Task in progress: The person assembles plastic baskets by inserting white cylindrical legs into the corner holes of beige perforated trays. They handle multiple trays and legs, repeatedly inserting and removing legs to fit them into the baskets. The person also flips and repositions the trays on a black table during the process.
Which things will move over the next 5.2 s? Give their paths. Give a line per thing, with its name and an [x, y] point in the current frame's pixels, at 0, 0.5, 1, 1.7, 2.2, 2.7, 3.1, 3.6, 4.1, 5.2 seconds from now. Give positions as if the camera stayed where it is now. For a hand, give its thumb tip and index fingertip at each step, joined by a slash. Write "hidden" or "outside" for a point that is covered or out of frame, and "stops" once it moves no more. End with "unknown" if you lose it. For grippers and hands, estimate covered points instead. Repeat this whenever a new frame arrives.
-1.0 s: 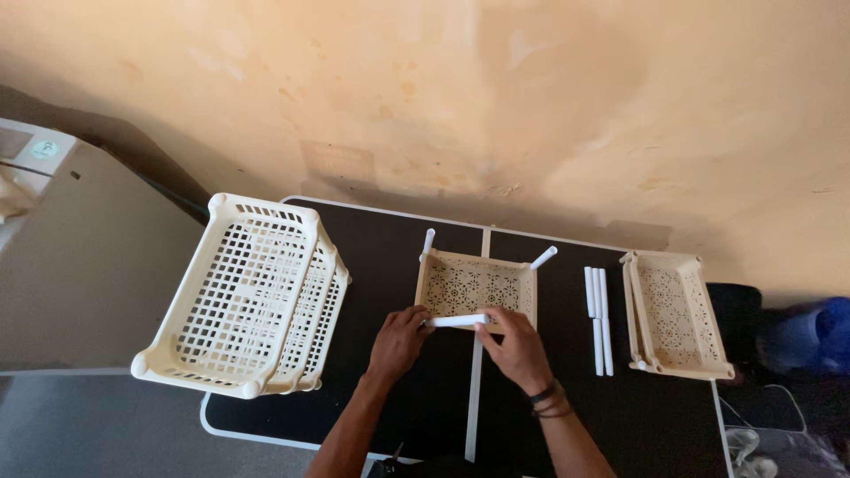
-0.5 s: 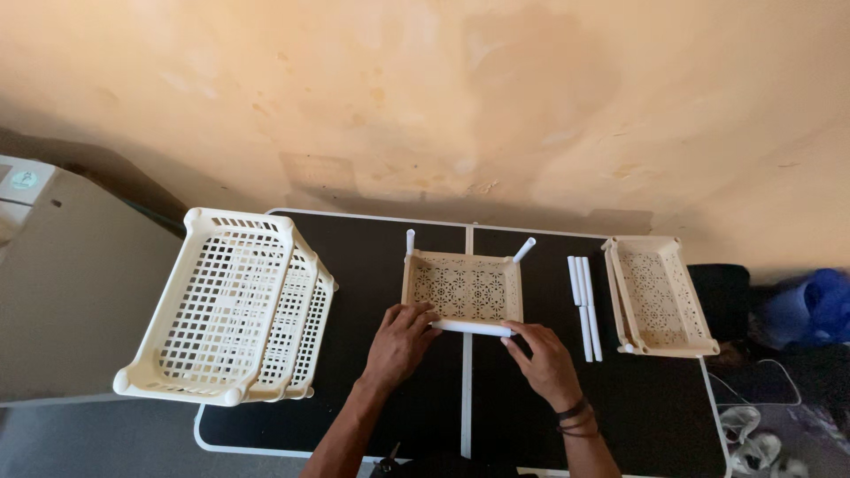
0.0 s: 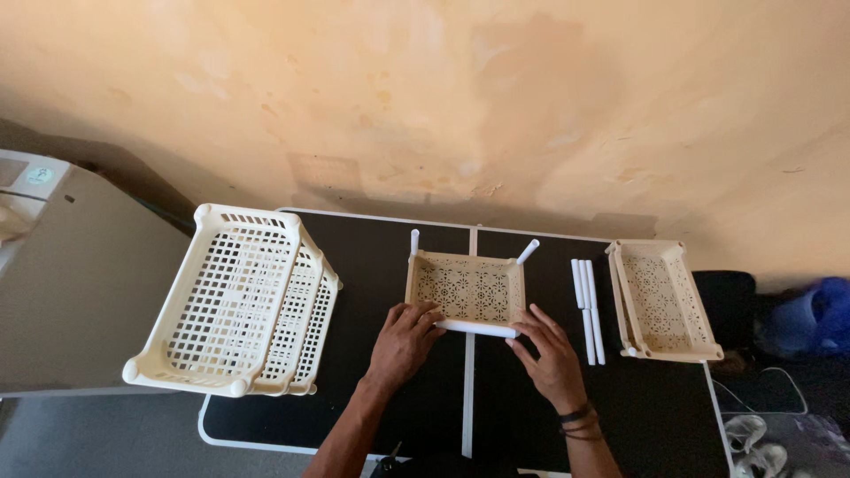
white cylindrical plastic leg: [477, 328] [476, 331] [473, 333] [477, 339] [473, 340] [474, 340] [485, 342] [477, 346] [478, 347] [482, 325]
left hand: [441, 334]/[440, 317] [442, 338]/[439, 325] [439, 339]/[438, 323] [437, 327]/[438, 340] [433, 325]/[442, 334] [436, 323]/[436, 337] [470, 372]/[468, 384] [480, 381]/[476, 396] [478, 382]/[477, 396] [452, 321]/[452, 325]
right hand: [509, 346]/[512, 325] [507, 348]/[510, 330] [504, 351]/[508, 332] [512, 348]/[506, 334] [507, 349]/[504, 338] [509, 346]/[498, 337] [510, 307]/[490, 312] [491, 303]/[469, 311] [490, 303]/[470, 311] [527, 332]/[514, 322]

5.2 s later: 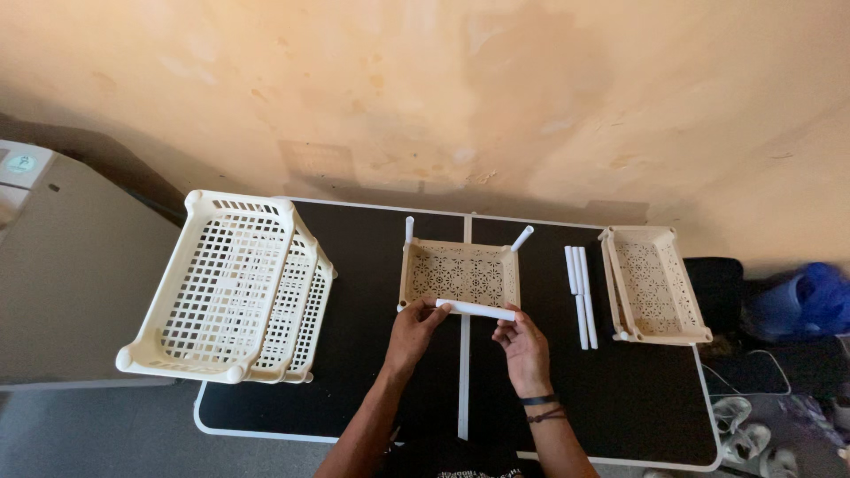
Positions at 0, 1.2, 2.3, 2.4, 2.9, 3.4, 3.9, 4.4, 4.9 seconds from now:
white cylindrical plastic leg: [475, 309] [476, 315] [463, 307] [464, 308] [467, 302] [474, 292] stops
left hand: [446, 305]/[446, 310] [468, 338]/[477, 339] [472, 284]/[466, 279] [472, 279]/[467, 279] [458, 276]/[456, 273] [436, 289]/[440, 290] [432, 286]/[437, 293] [430, 280]/[434, 305] [439, 287]/[438, 288]
right hand: [520, 316]/[507, 306] [487, 281]/[479, 272] [469, 339]/[459, 335] [469, 344]/[458, 338] [491, 332]/[480, 326] [510, 301]/[507, 288] stops

